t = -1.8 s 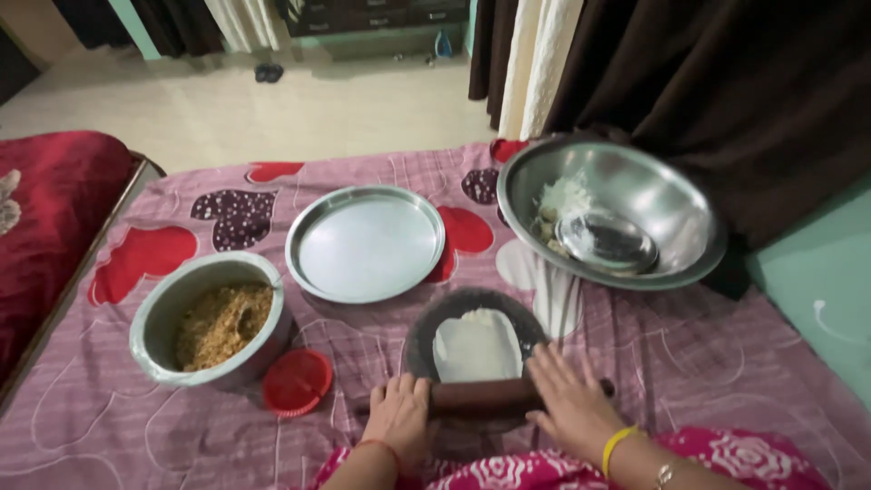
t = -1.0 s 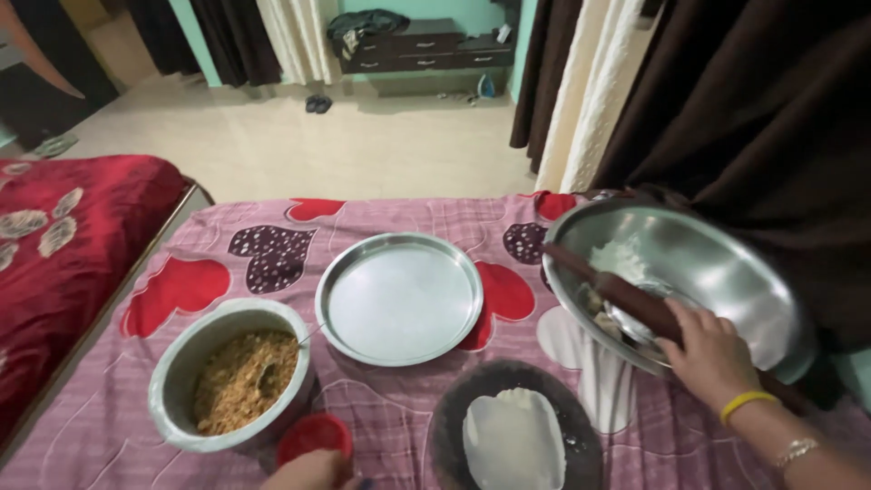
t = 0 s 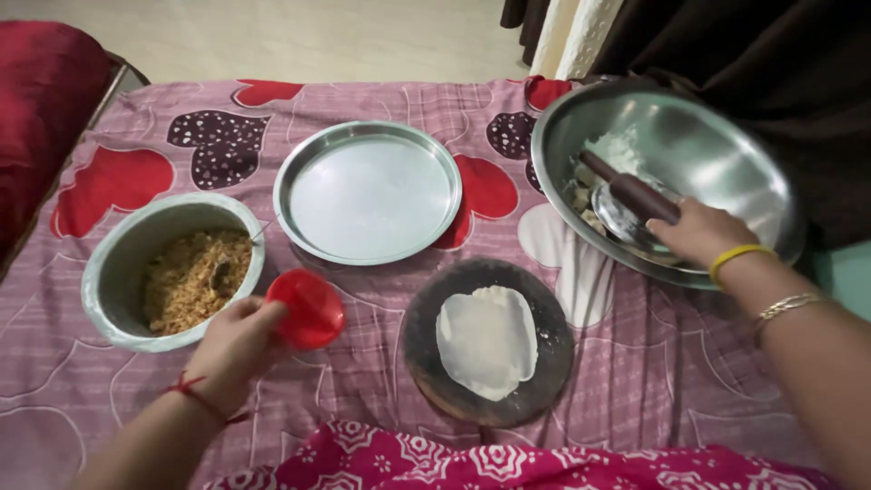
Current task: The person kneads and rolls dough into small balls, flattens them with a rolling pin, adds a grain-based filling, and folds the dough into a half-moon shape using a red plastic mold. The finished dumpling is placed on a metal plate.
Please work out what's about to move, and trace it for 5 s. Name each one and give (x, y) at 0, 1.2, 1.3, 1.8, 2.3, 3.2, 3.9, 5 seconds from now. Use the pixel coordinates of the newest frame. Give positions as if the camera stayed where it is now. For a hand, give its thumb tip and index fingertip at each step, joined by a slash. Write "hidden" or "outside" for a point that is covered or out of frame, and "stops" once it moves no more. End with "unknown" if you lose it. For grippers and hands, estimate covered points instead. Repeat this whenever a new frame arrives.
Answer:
dark wooden rolling pin: (659, 212) (641, 230) stops
red plastic dumpling mold: (305, 308) (405, 283) (405, 281) (399, 282) (390, 288) hidden hidden hidden
flat dough wrapper: (486, 340) (486, 340) (486, 340) (484, 345) (481, 347) (355, 317) (287, 331) outside
left hand: (280, 310)/(286, 316) (370, 279)/(407, 253) (368, 276)/(408, 253) (354, 264)/(406, 248) (353, 274)/(388, 238) (392, 264)/(436, 244) (366, 260)/(411, 236) (19, 367)/(61, 319)
right hand: (651, 227)/(677, 208) (527, 307)/(538, 306) (529, 306)/(539, 302) (517, 309)/(528, 299) (508, 315)/(517, 310) (466, 259)/(462, 262) (423, 279)/(414, 223) (268, 251)/(262, 249)

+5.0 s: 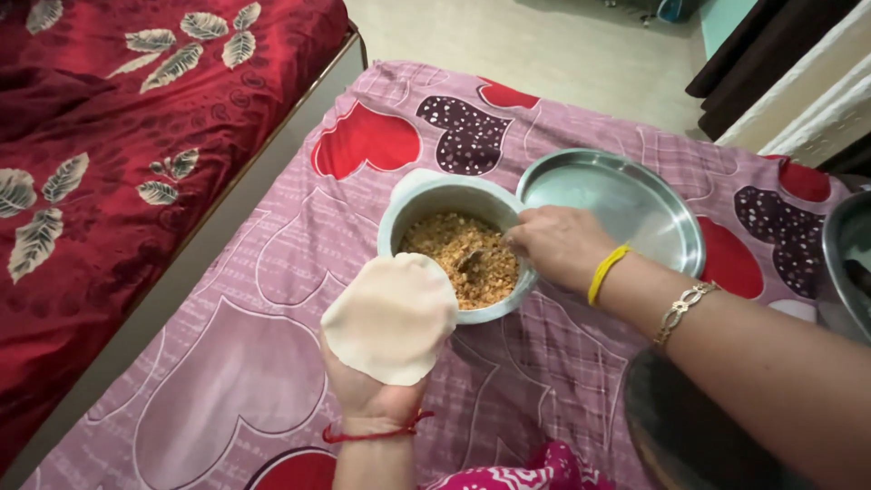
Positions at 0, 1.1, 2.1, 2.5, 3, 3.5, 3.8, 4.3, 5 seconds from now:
flat dough wrapper: (389, 317) (390, 326) (404, 326) (421, 332) (454, 320) (467, 293) (466, 291) (463, 285) (458, 276)
metal spoon: (498, 246) (486, 286) (512, 282) (520, 271) (530, 254) (529, 256) (525, 253) (515, 248) (503, 237)
spoonful of grain filling: hidden hidden (478, 271) (484, 258) (490, 242) (489, 244) (485, 243) (475, 241) (469, 242)
left hand: (349, 299)/(391, 267) (341, 311)/(387, 267) (360, 308)/(409, 271) (376, 306)/(427, 276) (418, 284)/(462, 266) (435, 254)/(476, 235) (432, 254)/(474, 232) (431, 247)/(470, 224) (418, 242)/(449, 224)
right hand: (522, 254)/(510, 250) (506, 286)/(493, 280) (530, 281)/(522, 273) (536, 273)/(529, 262) (550, 259)/(540, 250) (552, 261)/(547, 253) (549, 262)/(542, 253) (540, 259)/(532, 248) (538, 257)/(526, 244)

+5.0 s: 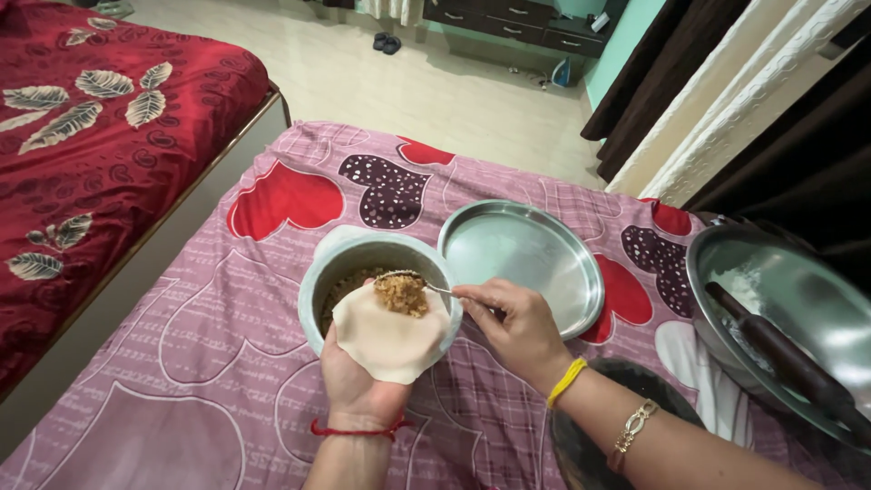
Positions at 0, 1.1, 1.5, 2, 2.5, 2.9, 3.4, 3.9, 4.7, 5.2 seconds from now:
flat dough wrapper: (391, 328) (389, 338) (387, 340) (412, 348) (660, 458) outside outside outside outside outside
metal spoon: (433, 286) (425, 304) (423, 305) (423, 310) stops
spoonful of grain filling: (400, 293) (393, 311) (393, 313) (422, 316) (673, 420) (783, 489) outside (765, 489) (771, 468) (750, 473)
left hand: (348, 296)/(379, 276) (348, 309)/(375, 287) (348, 311)/(378, 287) (371, 311)/(409, 286) (603, 386)/(659, 380) (703, 446)/(755, 430) (692, 452)/(733, 433) (691, 447)/(746, 442) (695, 432)/(753, 423) (695, 451)/(757, 445)
right hand: (467, 303)/(455, 291) (466, 340)/(443, 312) (465, 341)/(443, 310) (468, 299)/(456, 291) (708, 381)/(665, 384) (794, 457)/(754, 452) (776, 457)/(746, 455) (804, 443)/(757, 426) outside/(805, 453) outside/(765, 465)

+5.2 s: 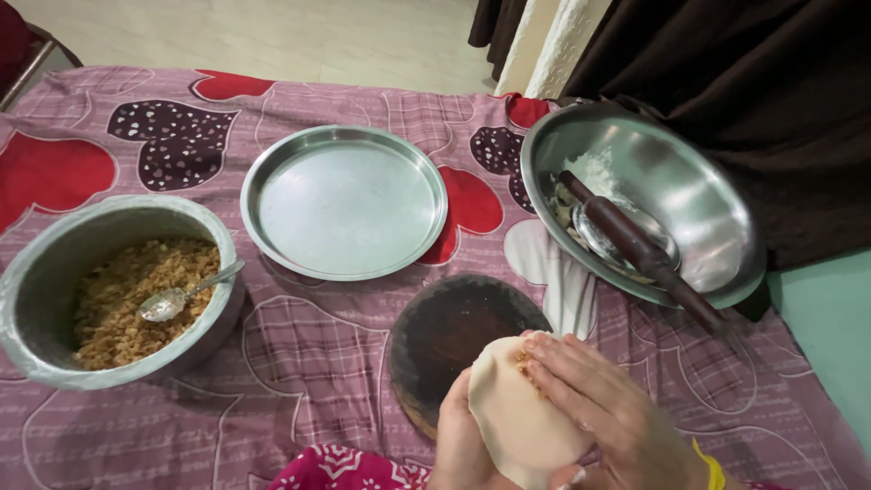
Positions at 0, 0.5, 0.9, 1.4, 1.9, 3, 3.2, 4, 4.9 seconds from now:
flat dough wrapper: (528, 410) (498, 370) (484, 352) (482, 348) (487, 346) (472, 339) (472, 339) (477, 343) (488, 344)
spoonful of grain filling: (533, 370) (496, 330) (498, 322) (496, 314) (503, 318) (483, 310) (481, 310) (487, 313) (506, 311)
left hand: (489, 361)/(539, 341) (454, 327)/(504, 305) (443, 314)/(492, 288) (443, 308)/(490, 283) (447, 306)/(497, 284) (428, 309)/(469, 280) (425, 311)/(466, 280) (432, 310)/(473, 283) (448, 307)/(492, 282)
right hand: (554, 478)/(535, 361) (520, 446)/(495, 324) (493, 430)/(469, 322) (494, 413)/(476, 308) (525, 392)/(512, 275) (533, 374)/(556, 278) (521, 383)/(552, 285) (532, 384)/(546, 277) (511, 427)/(521, 393)

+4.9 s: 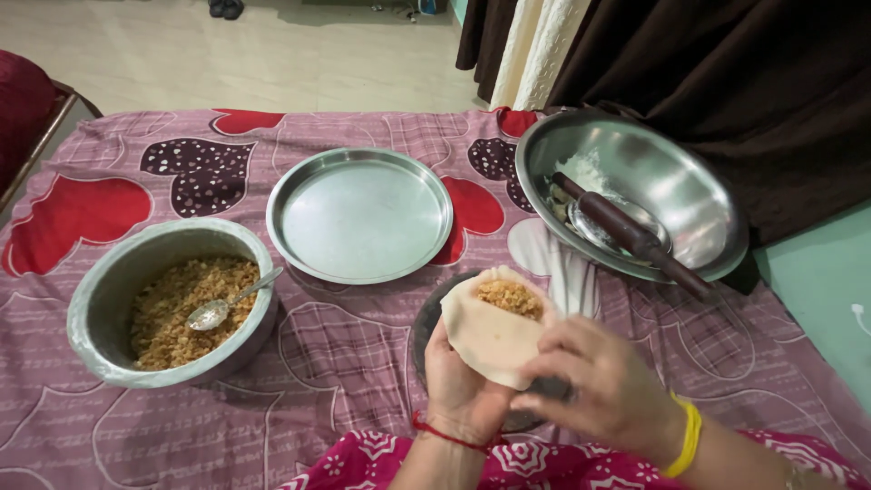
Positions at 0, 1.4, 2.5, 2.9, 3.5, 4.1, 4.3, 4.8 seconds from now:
red plastic dumpling mold: hidden (508, 341) (532, 364) (538, 365) (537, 368) (532, 365) stops
flat dough wrapper: (497, 328) (515, 300) (553, 333) (563, 338) (561, 343) (554, 340) stops
left hand: (458, 299)/(495, 273) (459, 305)/(499, 277) (496, 315)/(545, 299) (508, 309)/(559, 303) (514, 310)/(556, 307) (506, 311)/(551, 306) stops
right hand: (524, 400)/(530, 367) (557, 296)/(549, 256) (526, 286)/(508, 296) (525, 314)/(508, 313) (518, 316)/(518, 320) (537, 317)/(531, 310) stops

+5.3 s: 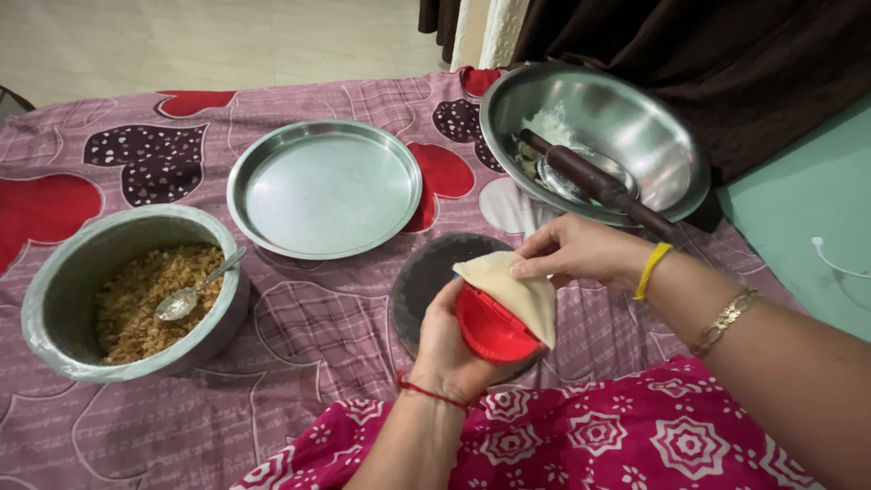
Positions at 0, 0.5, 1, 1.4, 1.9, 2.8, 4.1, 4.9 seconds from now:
red plastic dumpling mold: (497, 321) (489, 312) (492, 282) (500, 245) (509, 252) (523, 289) (545, 315) (528, 303)
flat dough wrapper: (514, 289) (500, 274) (502, 244) (513, 208) (520, 213) (521, 244) (549, 278) (536, 267)
left hand: (467, 276)/(515, 261) (452, 270)/(495, 250) (442, 236)/(494, 220) (439, 191)/(489, 190) (460, 197)/(502, 206) (465, 250)/(507, 240) (482, 275)/(543, 270) (522, 276)/(524, 265)
right hand: (518, 272)/(514, 272) (518, 261)/(511, 263) (532, 241)/(524, 237) (549, 214)/(540, 210) (559, 217)/(549, 212) (574, 250)/(556, 239) (574, 266)/(555, 269) (560, 286)/(535, 282)

